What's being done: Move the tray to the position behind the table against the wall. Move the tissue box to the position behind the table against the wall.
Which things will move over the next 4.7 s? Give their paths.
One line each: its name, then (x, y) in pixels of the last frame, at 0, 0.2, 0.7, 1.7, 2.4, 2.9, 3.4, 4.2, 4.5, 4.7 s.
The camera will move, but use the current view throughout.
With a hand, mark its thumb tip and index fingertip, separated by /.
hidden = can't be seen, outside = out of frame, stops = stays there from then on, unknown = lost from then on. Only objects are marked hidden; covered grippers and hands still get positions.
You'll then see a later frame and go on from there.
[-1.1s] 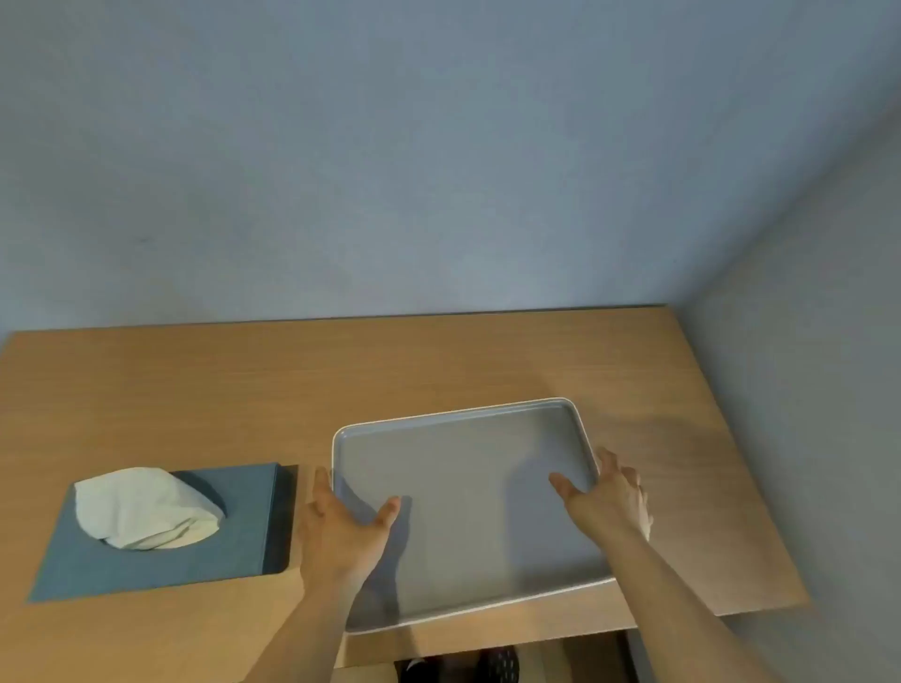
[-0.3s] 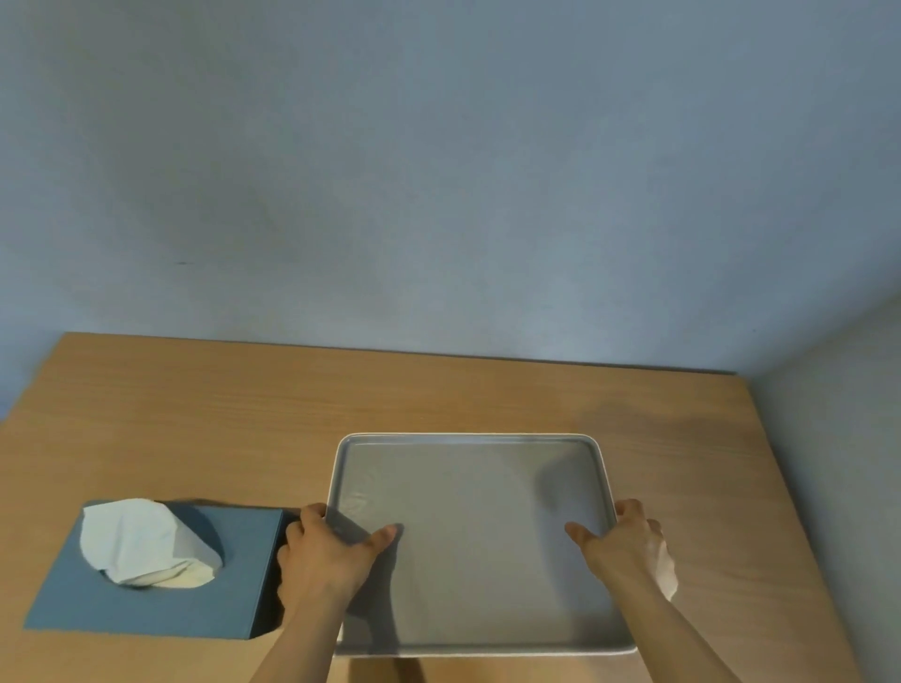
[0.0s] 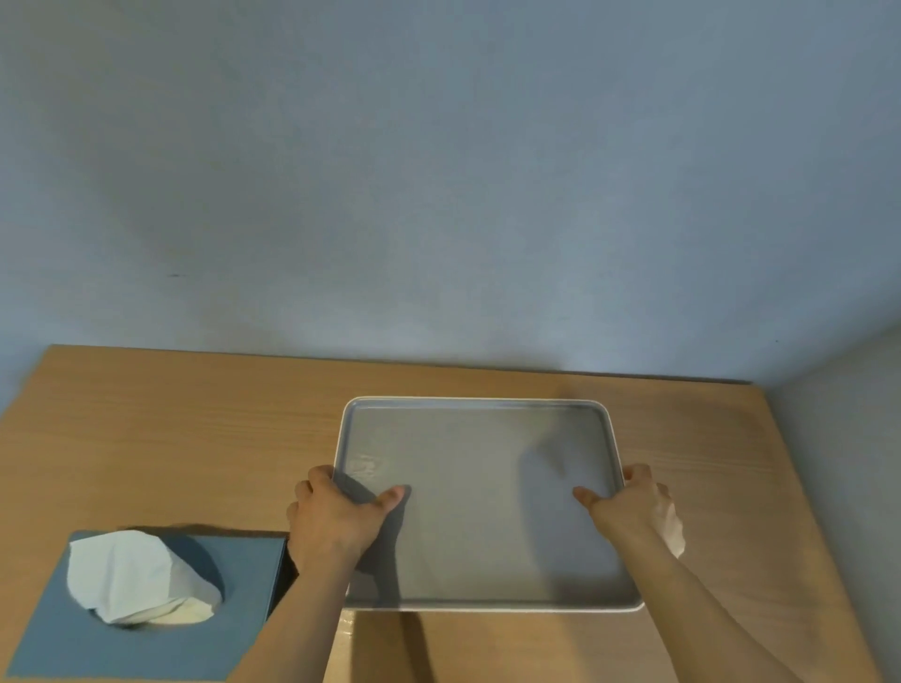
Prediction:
gray rectangular tray: (483, 499) (470, 463) (448, 439) stops
blue tissue box: (158, 603) (158, 603) (158, 603) (158, 603) (158, 603) (158, 603) (158, 603) (164, 603) (97, 595) (39, 566)
left hand: (403, 487)/(328, 472) (390, 451)/(325, 439) (376, 426)/(317, 415) (308, 431)/(318, 411) (388, 442)/(349, 392) (386, 561)/(345, 473) (167, 628)/(127, 534) (91, 663)/(66, 589) (14, 655)/outside outside
right hand: (576, 487)/(625, 476) (561, 455)/(609, 444) (536, 434)/(581, 423) (575, 463)/(574, 417) (494, 451)/(543, 413) (432, 555)/(482, 479) (272, 618)/(351, 528) (210, 643)/(271, 585) (148, 638)/(210, 576) (86, 602)/(157, 537)

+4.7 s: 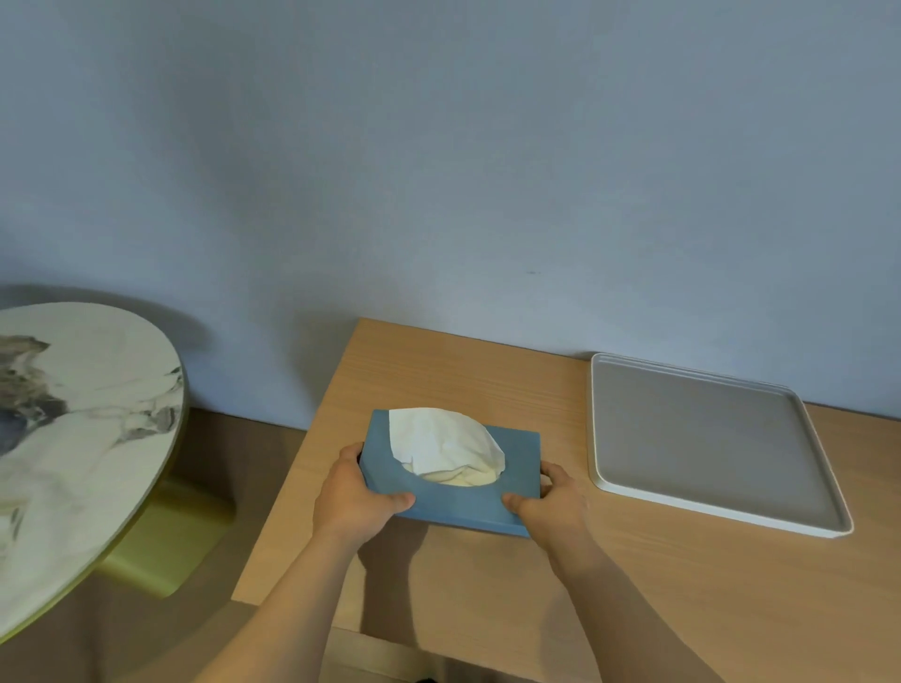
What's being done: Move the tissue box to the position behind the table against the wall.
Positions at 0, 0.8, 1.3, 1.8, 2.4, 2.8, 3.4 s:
blue tissue box: (452, 469) (415, 362) (396, 353) (391, 345) (397, 340) (404, 330) (405, 327)
left hand: (412, 498)/(370, 448) (380, 381)/(341, 345) (362, 368)/(336, 335) (369, 375)/(337, 318) (372, 363)/(343, 314) (379, 351)/(350, 304) (382, 349)/(353, 302)
right hand: (503, 499)/(529, 464) (455, 378)/(475, 362) (431, 371)/(457, 355) (395, 382)/(443, 337) (417, 372)/(446, 336) (424, 362)/(452, 325) (426, 356)/(452, 322)

